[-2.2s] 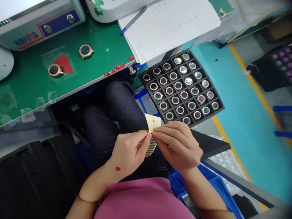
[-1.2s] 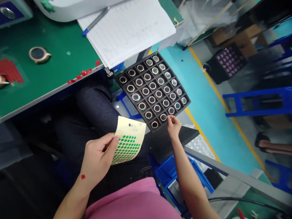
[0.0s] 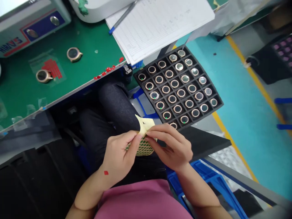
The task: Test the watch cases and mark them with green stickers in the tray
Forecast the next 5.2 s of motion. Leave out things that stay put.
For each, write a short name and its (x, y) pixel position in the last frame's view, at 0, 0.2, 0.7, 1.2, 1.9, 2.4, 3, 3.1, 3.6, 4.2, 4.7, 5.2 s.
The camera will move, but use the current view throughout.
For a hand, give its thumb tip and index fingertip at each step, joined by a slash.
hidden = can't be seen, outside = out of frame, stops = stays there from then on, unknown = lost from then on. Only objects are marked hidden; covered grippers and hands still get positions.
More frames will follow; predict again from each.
yellow sheet of green dot stickers: (144, 137) (142, 141) (147, 138) (153, 133) (148, 130) (144, 135) (147, 135) (147, 135) (144, 130) (133, 121) (136, 126) (136, 140)
left hand: (139, 135)/(141, 148) (139, 139)/(142, 150) (138, 138)/(142, 149) (142, 132)/(141, 135) (140, 130)/(142, 133) (141, 137)/(145, 148) (144, 137)/(143, 154) (144, 137)/(144, 154) (134, 130)/(139, 137) (125, 114)/(126, 114) (131, 122)/(131, 119) (137, 134)/(134, 140)
right hand: (147, 137)/(145, 136) (147, 140)/(146, 142) (151, 140)/(149, 142) (179, 109)/(179, 111) (185, 110)/(188, 113) (147, 139)/(146, 140) (153, 143)/(147, 143) (154, 144)/(147, 144) (158, 133)/(153, 133) (174, 101)/(174, 103) (172, 99)/(174, 101) (144, 134)/(141, 136)

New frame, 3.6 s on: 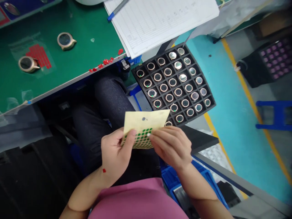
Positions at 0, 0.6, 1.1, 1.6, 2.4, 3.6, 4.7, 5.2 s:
yellow sheet of green dot stickers: (144, 130) (131, 119) (135, 125) (136, 140) (134, 143) (136, 119) (131, 119) (128, 123)
left hand: (133, 129)/(138, 137) (123, 112)/(124, 112) (130, 120)/(130, 117) (137, 134)/(133, 140) (136, 132)/(126, 147) (132, 111)/(133, 113) (126, 110)/(126, 109) (128, 116)/(129, 113)
right hand: (157, 133)/(153, 132) (171, 100)/(171, 101) (171, 98)/(173, 100) (144, 134)/(141, 136) (144, 139)/(139, 140) (162, 89)/(162, 91) (171, 86)/(170, 82) (137, 117)/(134, 117)

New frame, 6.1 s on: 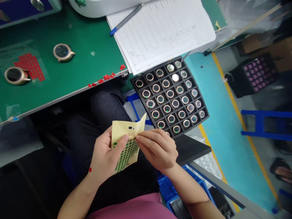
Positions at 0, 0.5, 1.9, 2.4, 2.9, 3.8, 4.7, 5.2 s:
yellow sheet of green dot stickers: (127, 145) (129, 137) (130, 138) (130, 137) (130, 137) (127, 137) (122, 162) (125, 144)
left hand: (130, 134)/(131, 130) (126, 117)/(125, 117) (127, 118)/(126, 117) (127, 119)/(127, 117) (126, 118)/(126, 118) (123, 122)/(127, 117) (124, 128)/(123, 132) (123, 122)/(124, 122)
right hand: (136, 140)/(135, 140) (158, 86)/(158, 89) (154, 90)/(154, 82) (154, 79)/(155, 76) unknown

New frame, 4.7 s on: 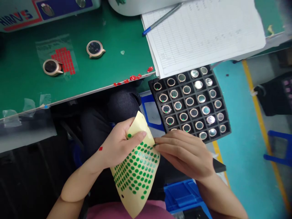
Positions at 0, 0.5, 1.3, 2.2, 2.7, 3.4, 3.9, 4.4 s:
yellow sheet of green dot stickers: (137, 164) (139, 145) (135, 144) (184, 42) stops
rose-gold watch case: (52, 67) (52, 67) (52, 67) (52, 67) (52, 67) (52, 67) (47, 69) (40, 72)
rose-gold watch case: (95, 49) (95, 49) (95, 49) (95, 49) (95, 49) (95, 49) (90, 52) (85, 55)
rose-gold watch case: hidden hidden hidden hidden hidden outside (51, 49) (54, 52)
rose-gold watch case: hidden hidden hidden hidden hidden hidden (60, 43) (72, 49)
left hand: (149, 131)/(146, 135) (145, 125)/(144, 124) (142, 125)/(142, 127) unknown
right hand: (158, 149)/(155, 149) (177, 98)/(176, 101) (168, 79)/(172, 85) (215, 20)/(248, 11) unknown

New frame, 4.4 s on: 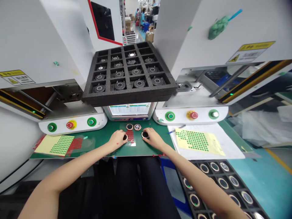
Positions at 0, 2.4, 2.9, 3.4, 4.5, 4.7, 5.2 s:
yellow sheet of green dot stickers: (198, 142) (198, 142) (198, 142) (198, 142) (198, 142) (198, 142) (242, 148)
rose-gold watch case: (125, 137) hidden hidden (70, 98) hidden hidden hidden
rose-gold watch case: (145, 134) hidden (184, 84) (184, 85) (184, 85) (184, 85) hidden

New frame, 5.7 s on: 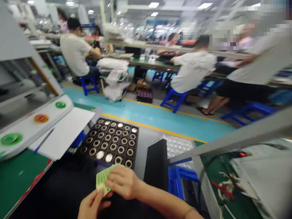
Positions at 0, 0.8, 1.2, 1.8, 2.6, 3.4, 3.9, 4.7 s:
yellow sheet of green dot stickers: (106, 179) (104, 189) (100, 191) (100, 193) (102, 195) (103, 197) (105, 200) (101, 197)
left hand: (107, 186)/(110, 186) (82, 202)/(90, 206) (83, 203)/(90, 212) (80, 201)/(88, 207) (82, 203)/(85, 202) (76, 218)/outside outside outside
right hand: (109, 186)/(107, 184) (88, 198)/(85, 199) (89, 200)/(86, 203) (87, 201)/(84, 202) (85, 200)/(80, 203) (81, 214)/(74, 218) outside outside

